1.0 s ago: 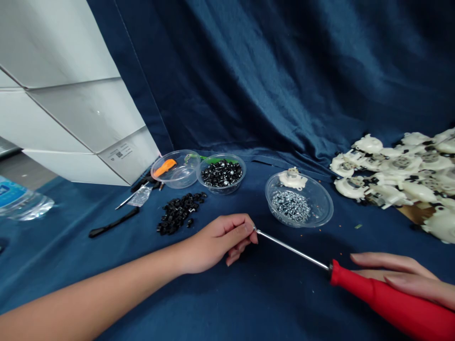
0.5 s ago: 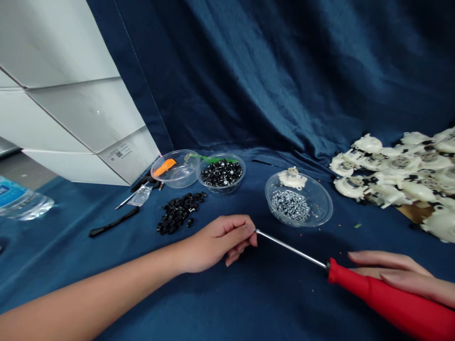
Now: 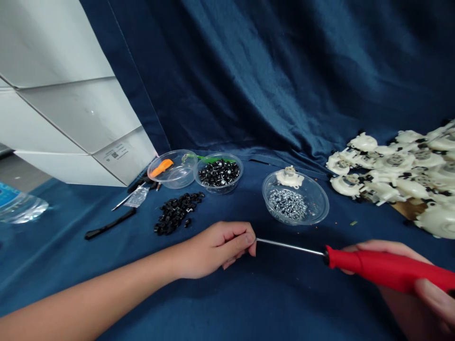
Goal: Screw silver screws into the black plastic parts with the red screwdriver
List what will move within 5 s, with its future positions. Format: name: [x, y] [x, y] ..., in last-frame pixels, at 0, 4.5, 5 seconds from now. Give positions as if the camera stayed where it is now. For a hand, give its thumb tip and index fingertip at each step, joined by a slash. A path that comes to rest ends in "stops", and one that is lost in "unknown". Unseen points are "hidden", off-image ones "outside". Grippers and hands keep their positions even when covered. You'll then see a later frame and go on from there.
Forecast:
red screwdriver: [359, 262] [337, 248] [336, 248]
small black plastic part: [254, 240] [249, 230] [248, 228]
silver screw: [257, 240] [252, 230] [251, 228]
left hand: [258, 236]/[254, 258] [253, 228]/[259, 226] [251, 225]/[258, 223]
right hand: [413, 271]/[364, 248] [376, 261]/[365, 240] [372, 252]/[358, 242]

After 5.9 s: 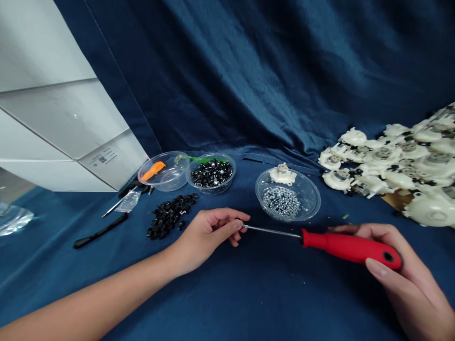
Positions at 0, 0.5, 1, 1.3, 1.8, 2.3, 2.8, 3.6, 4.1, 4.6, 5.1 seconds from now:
right hand: [363, 256]/[354, 238] [363, 258]/[354, 241] [362, 254]/[349, 243] [360, 259]/[347, 244] [357, 258]/[346, 248] [354, 260]/[348, 237] [352, 266]/[349, 238] [352, 251]/[347, 262] [352, 259]/[346, 238] [351, 261]/[344, 242] [356, 264]/[349, 246]

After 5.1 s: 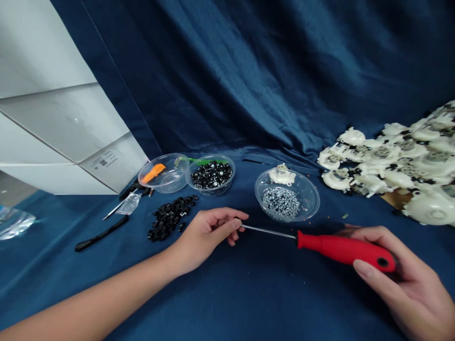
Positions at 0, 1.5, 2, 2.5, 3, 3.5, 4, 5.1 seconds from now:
right hand: [355, 263]/[349, 245] [345, 262]/[343, 240] [350, 255]/[343, 245] [352, 254]/[346, 251] [347, 253]/[340, 251] [351, 260]/[341, 247] [347, 256]/[336, 238] [351, 258]/[344, 248]

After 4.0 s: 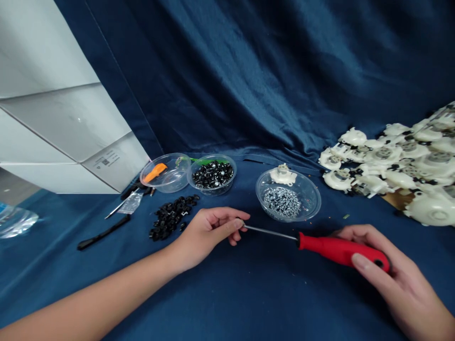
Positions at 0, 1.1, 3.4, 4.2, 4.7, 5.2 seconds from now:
red screwdriver: [323, 246] [323, 244] [330, 238] [329, 241] [325, 237] [352, 218]
small black plastic part: [242, 224] [243, 227] [247, 234] [246, 234] [247, 235] hidden
silver screw: [245, 225] [245, 228] [250, 234] [249, 234] [250, 236] hidden
left hand: [245, 222]/[251, 218] [244, 224]/[251, 221] [249, 237]/[258, 237] [249, 238]/[255, 249] [247, 240]/[254, 234] [206, 168]/[207, 155]
right hand: [349, 256]/[338, 239] [353, 259]/[346, 249] [365, 243]/[347, 230] [358, 241]/[343, 238] [364, 234]/[348, 245] [380, 238]/[375, 210]

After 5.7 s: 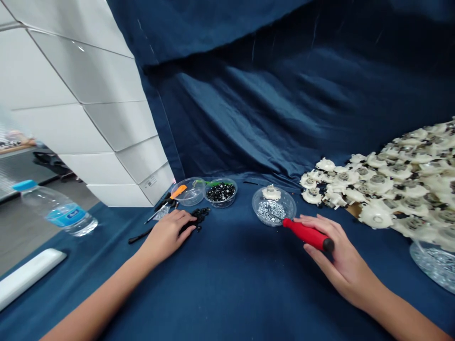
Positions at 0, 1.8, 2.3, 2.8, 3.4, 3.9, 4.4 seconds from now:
red screwdriver: [297, 229] hidden hidden [313, 237] [314, 231] hidden hidden
small black plastic part: hidden [246, 219] [245, 224] [246, 229] [248, 224] [246, 219] [245, 218]
left hand: [196, 226]/[198, 222] [249, 221]/[253, 225] [247, 222]/[256, 225] [248, 227]/[257, 239] [249, 224]/[259, 228] [246, 218]/[250, 219] [245, 216]/[249, 218]

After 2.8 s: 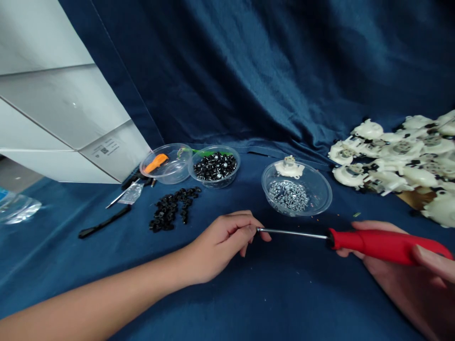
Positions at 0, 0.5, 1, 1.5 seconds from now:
red screwdriver: [358, 242] [360, 233] hidden hidden
small black plastic part: [255, 229] [257, 221] [254, 213] [253, 212]
silver screw: [260, 229] [264, 221] hidden hidden
left hand: [258, 226]/[272, 246] [261, 223]/[275, 227] [255, 213]/[260, 213] [253, 209]/[259, 211]
right hand: [408, 241]/[357, 226] [408, 232]/[360, 221] unknown

